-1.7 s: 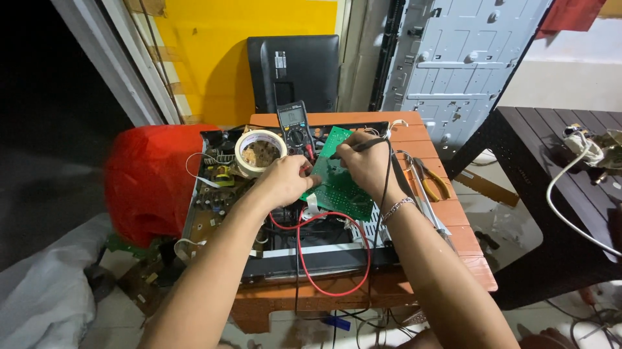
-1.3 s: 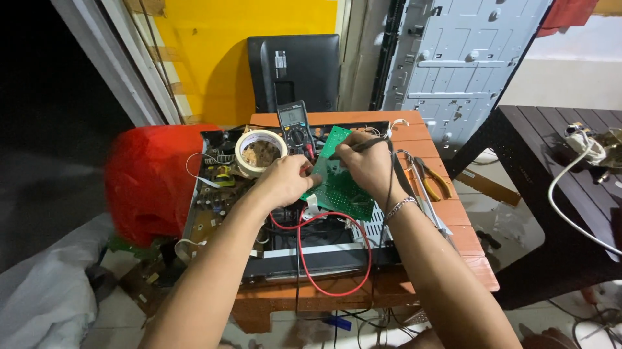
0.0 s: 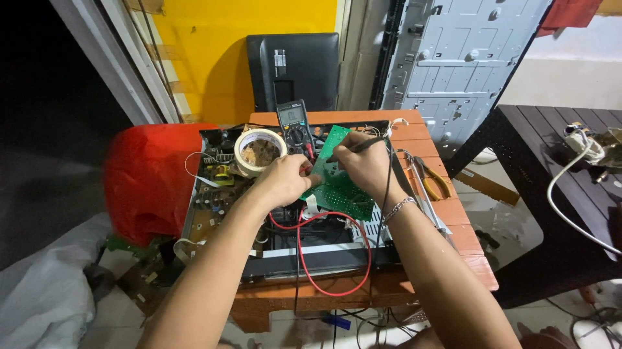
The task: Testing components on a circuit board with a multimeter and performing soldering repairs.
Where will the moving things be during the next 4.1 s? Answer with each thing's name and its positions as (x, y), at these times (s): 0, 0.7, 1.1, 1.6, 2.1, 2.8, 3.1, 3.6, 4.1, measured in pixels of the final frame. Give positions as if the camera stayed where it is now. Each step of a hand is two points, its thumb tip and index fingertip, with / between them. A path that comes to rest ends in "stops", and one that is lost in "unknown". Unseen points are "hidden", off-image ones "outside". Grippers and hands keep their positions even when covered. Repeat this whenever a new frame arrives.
left hand: (316, 179)/(310, 178) (310, 181)/(312, 178) (308, 183)/(311, 178) (308, 182)/(311, 178) (312, 181)/(312, 178) (316, 181)/(311, 179) (315, 182)/(309, 180) (318, 183)/(312, 179) (311, 165)/(304, 164)

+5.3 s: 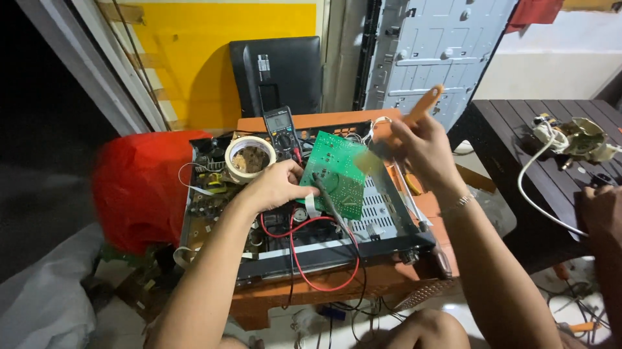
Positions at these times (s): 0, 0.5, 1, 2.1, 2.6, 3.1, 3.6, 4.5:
orange-handled paintbrush: (400, 131) (312, 116) (329, 112) (349, 119) (346, 128) (389, 137) (381, 149) (381, 149)
left hand: (314, 195)/(304, 181) (314, 203)/(302, 183) (314, 203)/(304, 185) (315, 201)/(302, 183) (316, 199)/(304, 183) (308, 174)/(294, 169) (278, 157)/(280, 150) (288, 152)/(293, 148)
right hand: (390, 122)/(395, 122) (309, 147)/(309, 141) (322, 139)/(319, 131) (317, 151)/(312, 138) (328, 138)/(330, 135) (378, 143)/(390, 138) (349, 158)/(357, 159) (315, 158)/(305, 144)

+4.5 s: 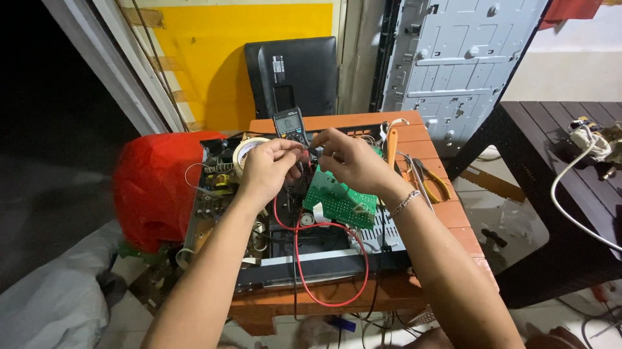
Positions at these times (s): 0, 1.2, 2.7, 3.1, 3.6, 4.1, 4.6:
black multimeter probe: hidden (332, 182) (344, 187) (342, 187) (318, 169) (316, 165) (319, 160)
left hand: (297, 153)/(303, 149) (299, 159)/(301, 163) (311, 163)/(311, 161) (310, 164)/(312, 163) (303, 159)/(308, 161) (299, 156)/(303, 162) (298, 157)/(304, 161)
right hand: (325, 161)/(315, 146) (346, 180)/(351, 176) (321, 164)/(318, 156) (319, 165)/(319, 154) (313, 183)/(312, 158) (317, 176)/(315, 156) (318, 171)/(314, 156)

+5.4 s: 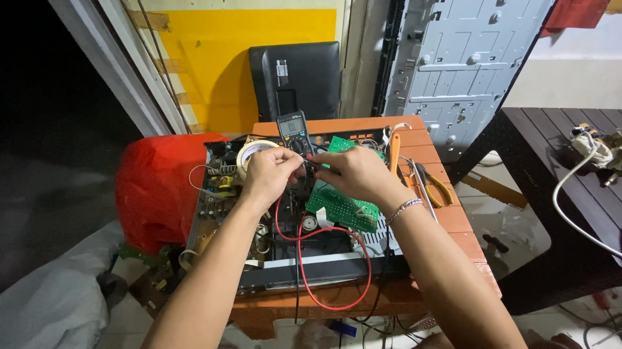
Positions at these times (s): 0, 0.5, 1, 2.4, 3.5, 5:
black multimeter probe: (321, 167) (319, 166) (324, 154) (320, 149) (317, 157) (339, 148)
left hand: (300, 163)/(304, 166) (301, 160)/(306, 163) (298, 155)/(303, 156) (295, 158)/(298, 159) (294, 158)/(296, 159) (324, 164)/(328, 163)
right hand: (320, 175)/(315, 163) (317, 175)/(312, 158) (328, 168)/(331, 156) (321, 153)/(328, 154) (316, 162)/(319, 157) (325, 154)/(320, 148)

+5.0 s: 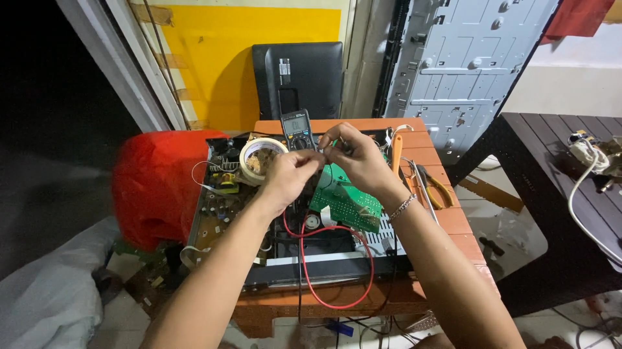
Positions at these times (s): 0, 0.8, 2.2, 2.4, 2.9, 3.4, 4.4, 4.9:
black multimeter probe: (340, 146) (340, 150) (354, 145) (354, 145) (354, 146) (354, 146) (333, 153) (331, 154)
left hand: (324, 162)/(328, 161) (315, 160)/(317, 165) (280, 137)/(283, 135) (281, 138)/(285, 135) (282, 136)/(286, 139) (282, 140)/(289, 148) (298, 150)/(303, 146) (306, 155)/(311, 151)
right hand: (327, 152)/(321, 147) (325, 145)/(326, 143) (340, 140)/(343, 145) (339, 141)/(343, 146) (338, 141)/(344, 147) (338, 142)/(342, 147) (316, 162)/(319, 159) (317, 158)/(323, 162)

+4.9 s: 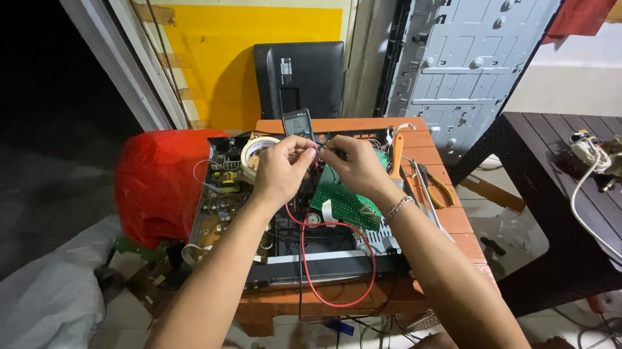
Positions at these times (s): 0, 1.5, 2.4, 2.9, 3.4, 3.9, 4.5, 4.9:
black multimeter probe: (336, 152) (339, 158) (363, 142) hidden hidden hidden hidden hidden
left hand: (311, 153)/(316, 149) (316, 161)/(319, 160) (306, 151)/(309, 152) (308, 154)/(310, 155) (311, 145)/(305, 140) (259, 178)/(254, 159) outside outside
right hand: (322, 156)/(327, 160) (328, 154)/(330, 167) (345, 137)/(352, 149) (378, 120)/(370, 119) (372, 143)/(378, 138) (369, 148)/(374, 145) outside (302, 303)/(292, 291)

